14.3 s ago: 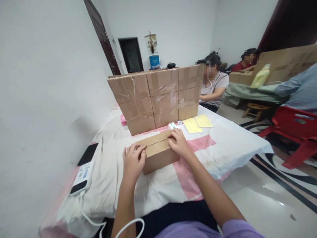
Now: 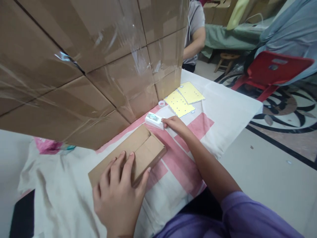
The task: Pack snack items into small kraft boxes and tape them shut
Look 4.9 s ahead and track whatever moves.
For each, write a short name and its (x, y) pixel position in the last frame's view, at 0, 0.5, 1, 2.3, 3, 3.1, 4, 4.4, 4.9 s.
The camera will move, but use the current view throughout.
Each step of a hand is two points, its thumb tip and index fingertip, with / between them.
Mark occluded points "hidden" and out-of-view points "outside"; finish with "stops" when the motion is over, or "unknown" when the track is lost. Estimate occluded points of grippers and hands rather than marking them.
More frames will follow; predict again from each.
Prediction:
small kraft cardboard box: (130, 159) (129, 159) (131, 159) (141, 180) (141, 180) (141, 180) (139, 183) (136, 169) (135, 168)
piece of clear tape: (163, 123) (165, 125) (166, 126) (180, 213) (181, 235) outside outside (132, 180) (135, 159)
left hand: (143, 168)/(130, 152) (144, 168)/(130, 152) (141, 166)/(131, 153) (177, 219)/(174, 216) outside outside outside (132, 178)/(126, 179) (138, 157)/(133, 157)
right hand: (162, 120)/(165, 127) (165, 123)/(165, 127) (166, 126)/(166, 128) (184, 227)/(177, 226) (190, 208)/(182, 201) (194, 201)/(186, 198) (174, 187)/(162, 184) (140, 144)/(132, 146) (140, 143)/(133, 145)

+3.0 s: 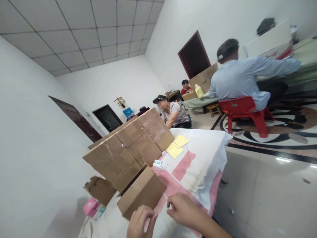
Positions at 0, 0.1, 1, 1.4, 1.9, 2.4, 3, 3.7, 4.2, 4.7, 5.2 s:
piece of clear tape: (156, 214) (151, 212) (137, 207) (136, 185) (139, 178) (140, 174) (142, 172) (134, 169) hidden hidden hidden
left hand: (153, 213)/(153, 219) (148, 212)/(147, 218) (137, 204)/(136, 211) (135, 182)/(134, 186) (140, 175)/(139, 179) (141, 172)/(141, 174) (141, 171)/(142, 173) (134, 169)/(134, 170) (136, 172)/(137, 174) (141, 180)/(143, 183) (144, 181)/(146, 180)
right hand: (169, 211)/(167, 209) (173, 207)/(169, 207) (152, 184)/(146, 182) (144, 174)/(140, 176) (144, 175)/(141, 176) (143, 170)/(143, 177) (144, 173)/(147, 175) (146, 174)/(148, 175) stops

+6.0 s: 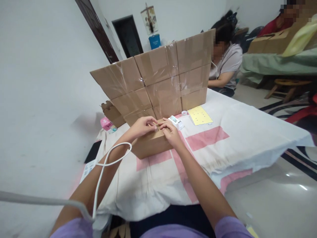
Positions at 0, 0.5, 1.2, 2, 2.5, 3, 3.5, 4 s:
left hand: (158, 128)/(157, 125) (157, 127)/(157, 126) (157, 134)/(159, 129) (152, 133)/(156, 128) (146, 155)/(150, 140) unknown
right hand: (163, 129)/(161, 130) (163, 129)/(161, 131) (163, 130)/(161, 131) (164, 130)/(162, 131) (160, 135)/(161, 122) (160, 137)/(166, 119) (161, 135)/(165, 119) (162, 133)/(164, 120)

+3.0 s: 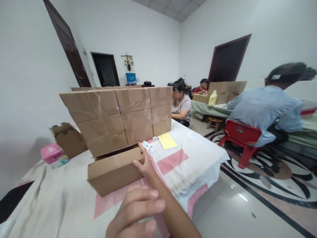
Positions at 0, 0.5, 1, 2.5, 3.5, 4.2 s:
small kraft cardboard box: (116, 171) (119, 168) (120, 165) (107, 173) (107, 173) (115, 169)
piece of clear tape: hidden hidden (119, 135) (140, 165) (140, 184) hidden
right hand: (133, 162)/(139, 144) (133, 159)/(138, 144) (134, 158)/(137, 145) (138, 169)/(147, 171) (151, 160)/(157, 162) (140, 161)/(139, 165)

